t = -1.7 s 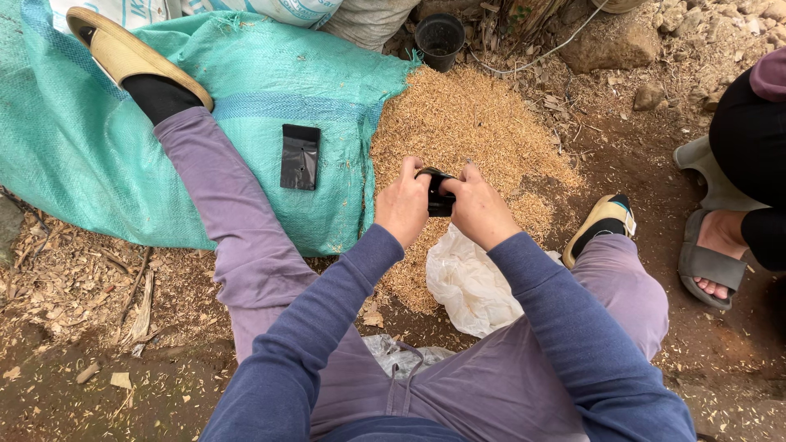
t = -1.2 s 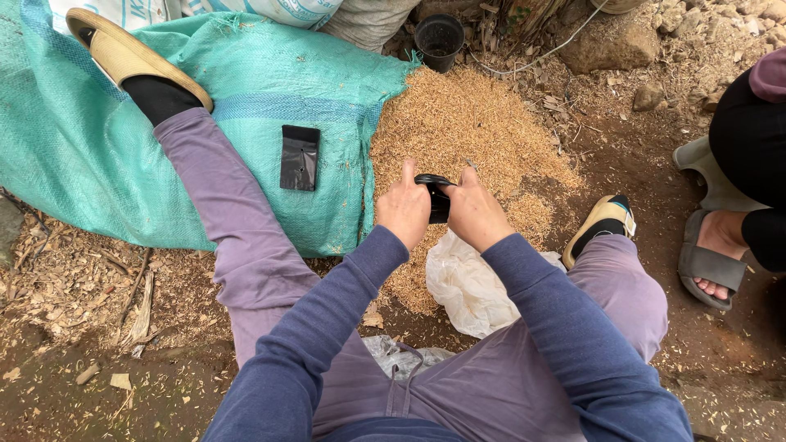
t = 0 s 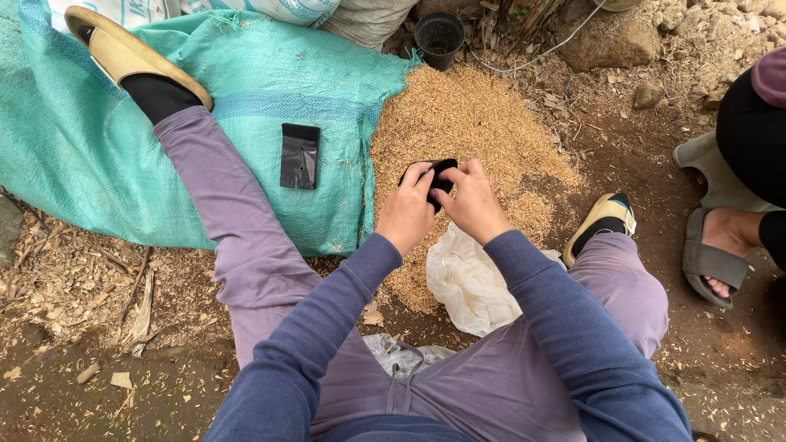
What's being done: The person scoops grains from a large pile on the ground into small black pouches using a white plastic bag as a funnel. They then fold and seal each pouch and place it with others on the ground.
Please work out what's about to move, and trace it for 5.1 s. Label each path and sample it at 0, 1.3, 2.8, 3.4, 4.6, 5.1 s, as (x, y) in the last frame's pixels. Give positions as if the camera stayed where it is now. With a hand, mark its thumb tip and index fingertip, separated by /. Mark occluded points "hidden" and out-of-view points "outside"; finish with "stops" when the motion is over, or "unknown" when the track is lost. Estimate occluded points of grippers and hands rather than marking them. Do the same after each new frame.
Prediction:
black plastic pouch: (437, 182) (430, 211) (409, 183) (392, 169) (417, 161) (417, 155)
white plastic bag: (474, 281) (474, 281) (489, 220) (440, 219) (458, 161) (445, 154)
left hand: (427, 201)/(430, 175) (419, 228)/(426, 206) (393, 182)/(398, 177) (379, 172)/(383, 160) (409, 166)/(410, 151) (414, 163)/(414, 147)
right hand: (438, 194)/(441, 177) (422, 230)/(423, 227) (438, 218)/(460, 199) (380, 263)/(376, 246) (450, 142)/(444, 136) (430, 143)/(424, 131)

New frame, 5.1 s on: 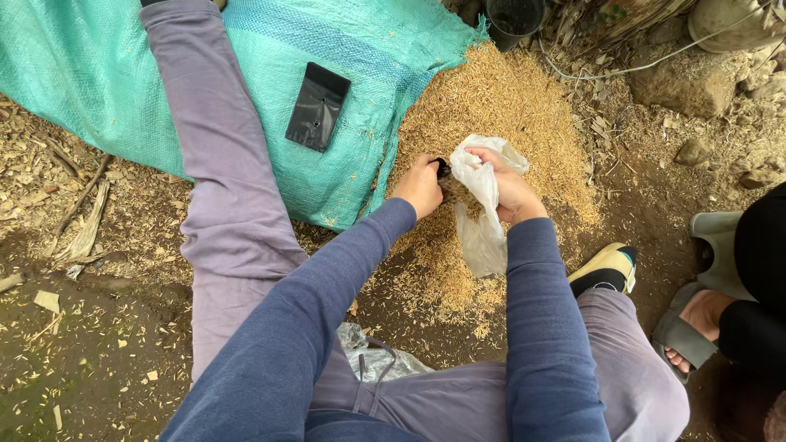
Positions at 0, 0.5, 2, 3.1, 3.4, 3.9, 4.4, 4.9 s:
white plastic bag: (481, 200) (477, 198) (486, 283) (485, 242) (484, 212) (481, 200) (507, 238) (500, 250)
left hand: (436, 181)/(441, 162) (430, 186)/(437, 161) (426, 177)/(434, 155) (435, 179)/(445, 155) (439, 183)/(448, 156) (438, 180)/(442, 147) (427, 162)/(439, 145) (433, 154)/(442, 141)
right hand: (462, 167)/(459, 147) (460, 157)/(454, 143) (440, 256)/(445, 229) (487, 193)/(494, 173) (475, 175)/(480, 153) (479, 184)/(484, 147) (463, 220)/(467, 186) (455, 230)/(460, 205)

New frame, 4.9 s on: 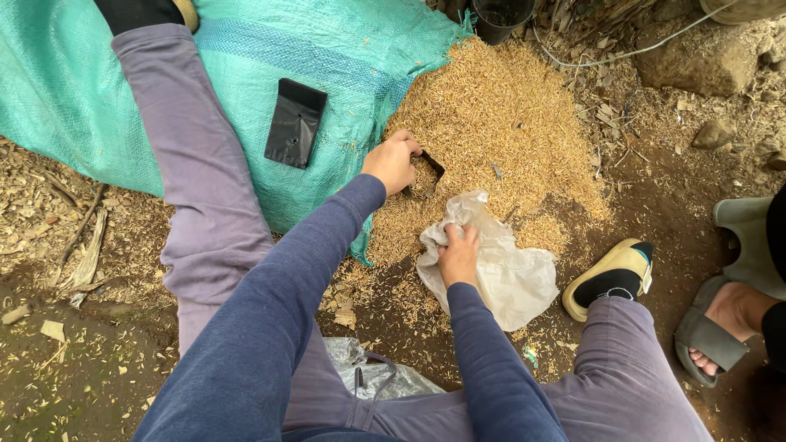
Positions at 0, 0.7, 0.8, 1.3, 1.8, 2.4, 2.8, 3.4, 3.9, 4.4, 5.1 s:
black plastic pouch: (424, 173) (416, 185) (417, 182) (400, 199) (436, 237) (430, 252) (430, 251) (441, 260) (433, 244) (432, 243) (441, 197)
white plastic bag: (491, 263) (445, 212) (440, 209) (448, 304) (448, 344) stops
left hand: (409, 167)/(419, 152) (407, 167)/(415, 158) (406, 165)/(415, 163) (380, 180)/(402, 163) (409, 220)/(425, 201) (394, 207)/(416, 216) (402, 224)/(436, 232) (403, 224)/(430, 239) (405, 238)/(409, 230) (424, 270)/(436, 205) (435, 238)/(420, 166)
right hand: (441, 244)/(445, 217) (440, 191)/(441, 161) (436, 187)/(438, 157) (419, 266)/(416, 240) (453, 246)/(458, 253) (466, 240)/(462, 247) (457, 246)/(464, 244) (463, 240)/(464, 236) (461, 243)/(467, 244) (467, 226)/(474, 205) (446, 243)/(462, 243)

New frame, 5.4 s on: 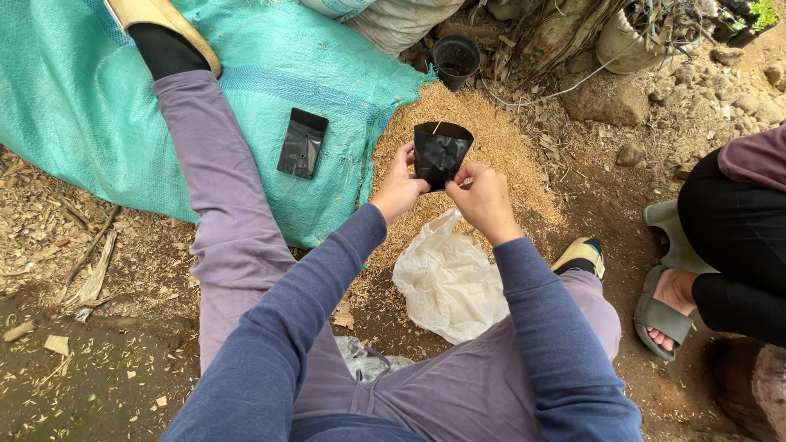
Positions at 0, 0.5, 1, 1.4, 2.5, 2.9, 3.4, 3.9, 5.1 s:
black plastic pouch: (440, 155) (432, 158) (452, 183) (434, 195) (438, 208) (439, 203) (428, 203) (433, 204) (436, 202)
left hand: (432, 186)/(421, 133) (416, 190)/(413, 134) (429, 194)/(420, 155) (411, 176)/(433, 182) (406, 180)/(442, 188) stops
right hand: (450, 184)/(458, 185) (469, 157)/(461, 161) (481, 164)/(467, 167) (454, 175)/(459, 168) (455, 185)/(456, 183) (460, 186)/(459, 185) (453, 189)/(457, 193) (454, 195)/(458, 193) (454, 183)/(450, 181)

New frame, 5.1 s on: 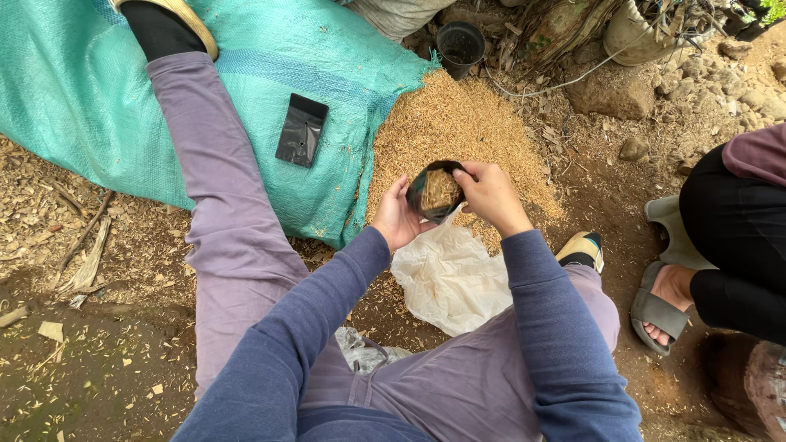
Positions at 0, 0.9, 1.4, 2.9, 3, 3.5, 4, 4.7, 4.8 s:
black plastic pouch: (436, 192) (431, 193) (442, 148) (448, 128) (446, 133) (448, 164) (423, 192) (390, 179) (390, 173)
white plastic bag: (448, 275) (448, 275) (448, 275) (448, 275) (448, 275) (448, 275) (448, 275) (454, 264) (450, 251)
left hand: (407, 172)/(437, 178) (403, 165)/(436, 171) (411, 154)/(426, 133) (427, 165)/(424, 108) (424, 169)/(421, 107) (425, 163)/(419, 133) (390, 157)/(435, 171) (369, 173)/(392, 175) (370, 169)/(394, 171)
right hand: (455, 172)/(451, 170) (442, 189)/(444, 185) (452, 169)/(458, 152) (451, 169)/(456, 171) (461, 167)/(461, 160) (476, 164)/(461, 152) (449, 186)/(446, 165) (412, 247)/(439, 231) (407, 237)/(436, 215)

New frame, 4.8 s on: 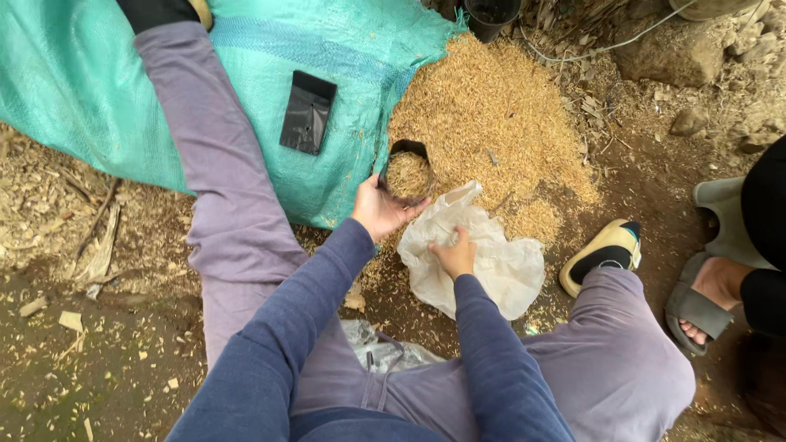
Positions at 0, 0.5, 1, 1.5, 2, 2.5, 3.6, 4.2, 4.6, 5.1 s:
black plastic pouch: (407, 172) (406, 154) (414, 163) (437, 200) (375, 192) (452, 198) (440, 225) (448, 220) (444, 239) (443, 225)
white plastic bag: (472, 255) (476, 213) (473, 209) (479, 212) (432, 311) (453, 315) stops
left hand: (383, 168)/(411, 168) (383, 139)/(408, 141) (390, 140)/(415, 144) (414, 176)/(440, 176) (348, 184)/(381, 177) (430, 188)/(452, 187) (413, 196)/(450, 201) (417, 200)/(442, 207) (418, 201)/(440, 206) (419, 195)/(453, 207)
right hand: (424, 240)/(457, 215) (429, 197)/(440, 175) (462, 178)/(466, 162) (467, 203)/(471, 176) (417, 269)/(427, 242) (474, 203)/(473, 201) (461, 211)/(460, 209) (472, 213)/(473, 202) (466, 219)/(462, 208) (468, 213)/(470, 202)

